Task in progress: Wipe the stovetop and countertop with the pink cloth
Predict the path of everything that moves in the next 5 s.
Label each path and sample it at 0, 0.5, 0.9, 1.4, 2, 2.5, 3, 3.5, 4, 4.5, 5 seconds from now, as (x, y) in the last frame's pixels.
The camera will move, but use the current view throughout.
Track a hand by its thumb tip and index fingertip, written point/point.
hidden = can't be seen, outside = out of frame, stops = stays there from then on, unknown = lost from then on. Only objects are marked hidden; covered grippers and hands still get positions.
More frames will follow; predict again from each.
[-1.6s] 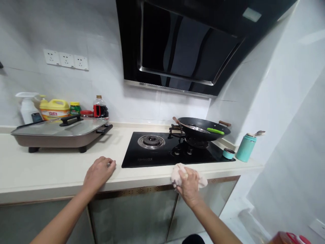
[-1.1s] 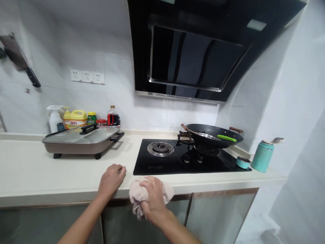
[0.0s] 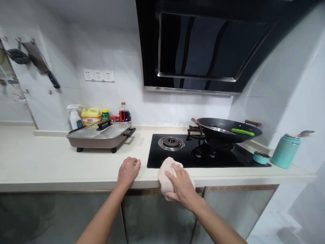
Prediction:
pink cloth: (172, 178) (149, 178) (199, 176) (244, 176) (162, 182) (175, 180) (174, 185) (183, 184) (106, 189) (100, 188) (188, 181)
left hand: (138, 162)/(138, 166) (135, 159)/(135, 165) (135, 159)/(135, 163) (138, 160)/(137, 164) (152, 169)/(152, 160) (169, 195)/(169, 171) (193, 194)/(189, 174) (199, 194)/(200, 178) (113, 197)/(115, 176) (109, 194)/(115, 177) (202, 193)/(200, 174)
right hand: (167, 195)/(165, 172) (155, 184)/(147, 181) (206, 187)/(203, 170) (254, 186)/(246, 169) (168, 189)/(164, 168) (205, 163)/(202, 160) (205, 165)/(206, 165) (207, 167)/(206, 166) (207, 168)/(205, 166) (204, 166)/(204, 165) (206, 163)/(205, 165)

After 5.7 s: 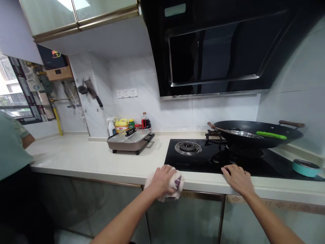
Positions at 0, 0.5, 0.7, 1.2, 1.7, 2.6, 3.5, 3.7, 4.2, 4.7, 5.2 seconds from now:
pink cloth: (168, 184) (143, 179) (148, 169) (159, 162) (155, 181) (156, 164) (176, 159) (192, 163) (198, 178) (201, 150) (200, 155)
left hand: (174, 192)/(176, 173) (149, 165)/(148, 163) (152, 159)/(148, 158) (167, 156)/(161, 154) (163, 179)/(162, 169) (161, 158)/(159, 156) (181, 151)/(179, 150) (203, 157)/(200, 155) (206, 176)/(209, 171) (206, 144)/(204, 140) (212, 152)/(211, 151)

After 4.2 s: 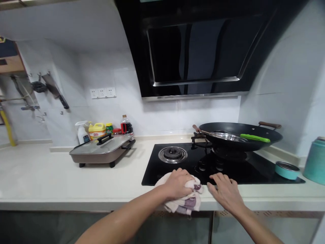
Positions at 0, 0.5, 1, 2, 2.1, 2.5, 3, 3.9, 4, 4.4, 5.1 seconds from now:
pink cloth: (183, 194) (186, 157) (186, 163) (188, 189) (168, 188) (114, 198) (140, 204) (180, 203) (184, 201) (165, 197) (257, 199)
left hand: (191, 191)/(195, 184) (192, 150)/(190, 145) (198, 160)/(197, 158) (202, 189)/(201, 179) (182, 186)/(181, 177) (127, 184)/(127, 181) (152, 193)/(147, 187) (159, 193)/(163, 185) (145, 182)/(148, 176) (138, 177)/(137, 177) (137, 177)/(137, 180)
right hand: (209, 182)/(209, 179) (210, 181)/(210, 178) (210, 179)/(210, 178) (216, 176)/(218, 176) (214, 177)/(216, 177) (214, 179)/(215, 178) (236, 186)/(229, 182) (188, 215)/(185, 195) (183, 215)/(180, 193) (153, 215)/(147, 189) (253, 208)/(243, 182)

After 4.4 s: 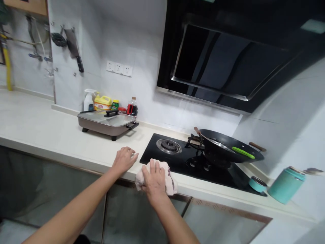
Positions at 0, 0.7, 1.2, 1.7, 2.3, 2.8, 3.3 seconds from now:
pink cloth: (156, 178) (228, 198) (188, 186) (160, 174) (180, 163) (201, 182) (199, 182)
right hand: (142, 188)/(143, 167) (223, 204)/(221, 183) (180, 195)/(180, 174) (154, 166)/(155, 160) (171, 156)/(176, 154) (199, 174)/(199, 167) (195, 173)/(201, 169)

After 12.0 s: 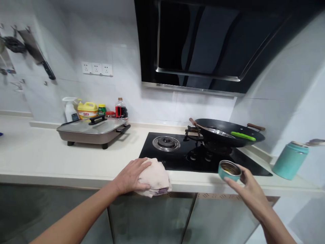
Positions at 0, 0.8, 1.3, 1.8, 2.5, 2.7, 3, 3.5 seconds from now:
pink cloth: (153, 178) (165, 179) (203, 183) (177, 183) (179, 157) (181, 164) (158, 157) (168, 168)
small round teal lid: (229, 171) (248, 167) (257, 165) stops
left hand: (148, 187)/(151, 164) (159, 194)/(161, 165) (205, 196)/(206, 174) (184, 196)/(185, 179) (188, 157)/(186, 151) (188, 165)/(186, 159) (167, 156)/(164, 151) (177, 170)/(174, 163)

